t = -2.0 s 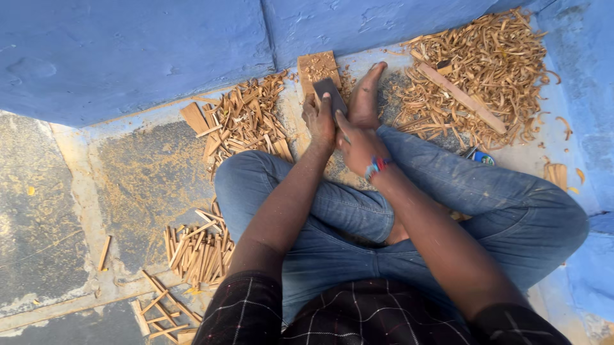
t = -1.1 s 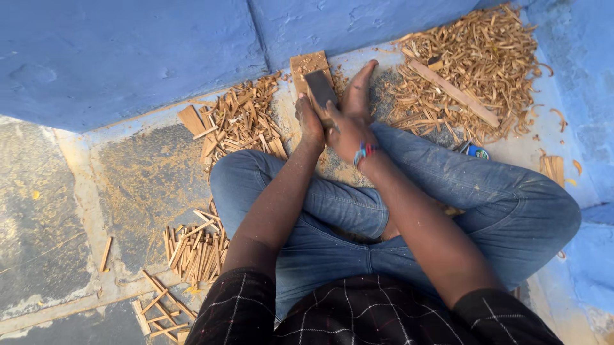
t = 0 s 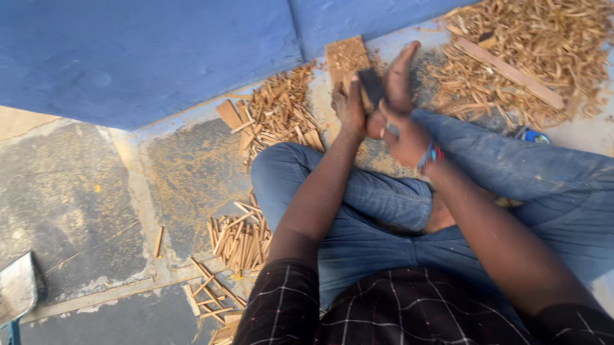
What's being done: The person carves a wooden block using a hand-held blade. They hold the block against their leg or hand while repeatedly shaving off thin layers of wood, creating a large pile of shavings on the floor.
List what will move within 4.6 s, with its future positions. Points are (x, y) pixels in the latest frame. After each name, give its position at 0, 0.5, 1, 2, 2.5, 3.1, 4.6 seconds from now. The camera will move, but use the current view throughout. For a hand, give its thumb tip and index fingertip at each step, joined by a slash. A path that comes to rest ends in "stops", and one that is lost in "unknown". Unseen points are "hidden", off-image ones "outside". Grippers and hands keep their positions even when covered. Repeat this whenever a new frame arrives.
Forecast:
flat metal blade tool with handle: (375, 96) (378, 96) (379, 106) (381, 113) (386, 126) (396, 126) (411, 119)
small pale carved wooden block: (353, 86) (357, 87) (359, 87) (355, 84) (355, 86) (350, 85) (369, 94)
left hand: (353, 82)/(339, 86) (337, 83)/(342, 84) (340, 85)/(340, 84) (336, 85)/(336, 85) (335, 84)/(335, 84) (334, 83)/(332, 82) (383, 114)/(351, 90)
right hand: (380, 131)/(379, 100) (382, 127)/(380, 96) (382, 140)/(381, 107) (385, 153)/(384, 119) (397, 151)/(393, 126) (405, 162)/(402, 133) (411, 162)/(414, 134)

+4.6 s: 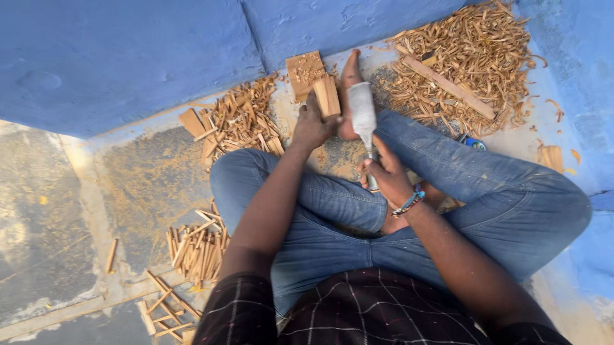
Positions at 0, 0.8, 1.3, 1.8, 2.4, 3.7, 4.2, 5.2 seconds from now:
flat metal blade tool with handle: (365, 123) (357, 129) (354, 137) (349, 145) (351, 135) (353, 140) (352, 133) (352, 122)
small pale carved wooden block: (327, 98) (327, 81) stops
left hand: (341, 118)/(310, 93) (339, 118)/(327, 118) (347, 142)/(340, 111) (341, 131)/(334, 102) (339, 139)/(337, 110) (339, 127)/(338, 100) (338, 121)/(335, 92) (340, 111)/(337, 86)
right hand: (365, 163)/(368, 137) (368, 161)/(369, 138) (359, 165)/(357, 145) (348, 158)/(345, 142) (352, 168)/(353, 147) (354, 160)/(353, 142) (354, 152)/(353, 134) (355, 142)/(353, 125)

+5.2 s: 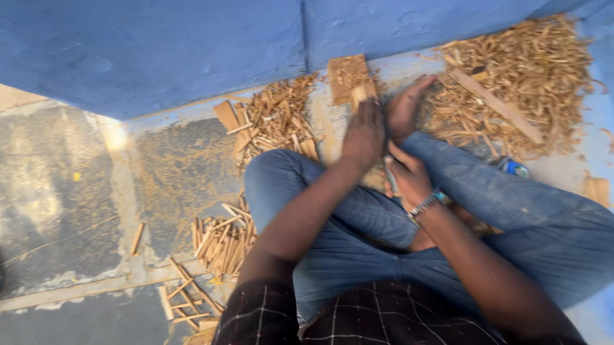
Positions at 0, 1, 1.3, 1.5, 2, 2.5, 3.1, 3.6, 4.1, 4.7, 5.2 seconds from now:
flat metal blade tool with handle: (385, 140) (380, 127) (383, 147) (379, 119) (386, 128) (389, 128) (392, 143) (394, 141) (393, 142) (388, 125) (388, 113)
left hand: (373, 128)/(372, 103) (374, 134)/(368, 99) (376, 124)/(371, 93) (375, 122)/(370, 89) (381, 120)/(373, 92) (382, 123)/(378, 99) (390, 135)/(381, 104) (385, 131)/(380, 101) (385, 121)/(378, 90) (384, 121)/(380, 88) (383, 127)/(379, 82)
right hand: (386, 162)/(385, 143) (383, 152)/(382, 134) (386, 166)/(384, 147) (382, 142)/(380, 126) (388, 145)/(387, 130) (391, 151)/(389, 135) (395, 167)/(393, 150) (394, 158)/(393, 138) (395, 157)/(394, 138) (390, 144)/(388, 125) (391, 131)/(390, 115)

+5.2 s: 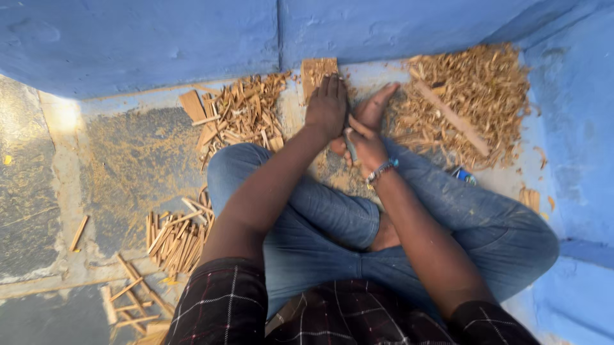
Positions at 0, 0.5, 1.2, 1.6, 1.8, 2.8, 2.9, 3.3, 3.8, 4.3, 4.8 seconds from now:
flat metal blade tool with handle: (346, 116) (349, 121) (349, 163) (350, 118) (347, 141) (347, 160) (348, 160) (343, 155) (341, 158) (340, 142) (338, 179)
left hand: (340, 129)/(340, 86) (344, 120)/(343, 90) (348, 151)/(346, 116) (346, 138)/(340, 98) (343, 145)/(340, 109) (340, 148)/(347, 157) (341, 151)/(345, 161) (346, 152)/(337, 145) (330, 174)/(322, 144) (333, 158)/(326, 127) (331, 188)/(322, 157)
right hand: (348, 132)/(348, 118) (349, 133)/(348, 120) (352, 172)/(351, 154) (351, 134)/(350, 121) (348, 160)/(349, 143) (359, 191)/(357, 173) (358, 190)/(356, 173) (348, 173)/(343, 157) (352, 193)/(350, 172) (346, 168)/(344, 152) (344, 213)/(345, 190)

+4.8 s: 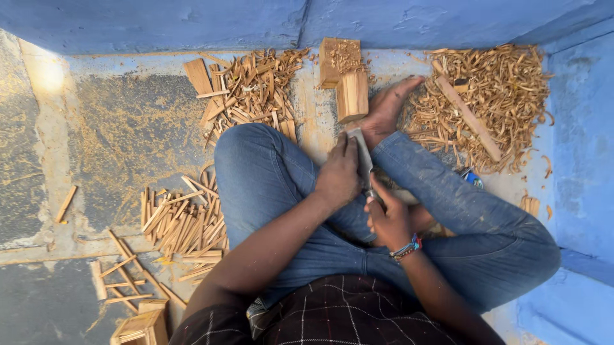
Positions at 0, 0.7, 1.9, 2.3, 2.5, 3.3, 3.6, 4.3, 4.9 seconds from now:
flat metal blade tool with handle: (364, 160) (354, 140) (355, 144) (359, 135) (358, 142) (360, 128) (356, 114) (357, 126) (352, 138)
left hand: (354, 168)/(348, 133) (357, 148)/(340, 113) (355, 142)/(340, 113) (362, 144)/(348, 112) (360, 143)/(346, 110) (360, 130)/(347, 100) (352, 119)/(342, 95) (360, 129)/(344, 96) (355, 144)/(341, 111)
right hand: (367, 198)/(369, 172) (357, 182)/(361, 149) (357, 184)/(355, 148) (358, 183)/(360, 148) (358, 182)/(359, 147) (358, 175)/(361, 140) (353, 160)/(354, 130) (357, 171)/(359, 139) (355, 183)/(357, 155)

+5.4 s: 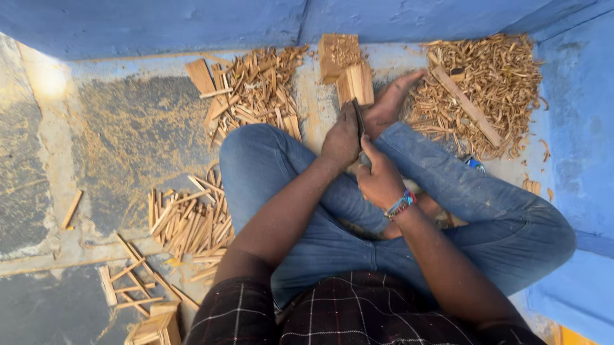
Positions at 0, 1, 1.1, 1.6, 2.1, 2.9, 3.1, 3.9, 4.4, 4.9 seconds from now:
flat metal blade tool with handle: (360, 127) (356, 113) (359, 116) (364, 118) (366, 111) (364, 124) (361, 105) (363, 108) (362, 121) (361, 96)
left hand: (363, 134)/(346, 102) (357, 122)/(342, 94) (359, 118)/(347, 92) (359, 115)/(344, 84) (366, 124)/(351, 89) (367, 118)/(350, 84) (361, 115)/(347, 84) (365, 116)/(346, 80) (356, 110)/(344, 78) (359, 111)/(344, 79)
right hand: (362, 168)/(362, 137) (365, 156)/(365, 128) (364, 158)/(365, 128) (368, 154)/(366, 119) (373, 165)/(371, 137) (372, 156)/(369, 126) (373, 153)/(371, 128) (374, 156)/(374, 125) (371, 151)/(369, 116) (371, 148)/(368, 120)

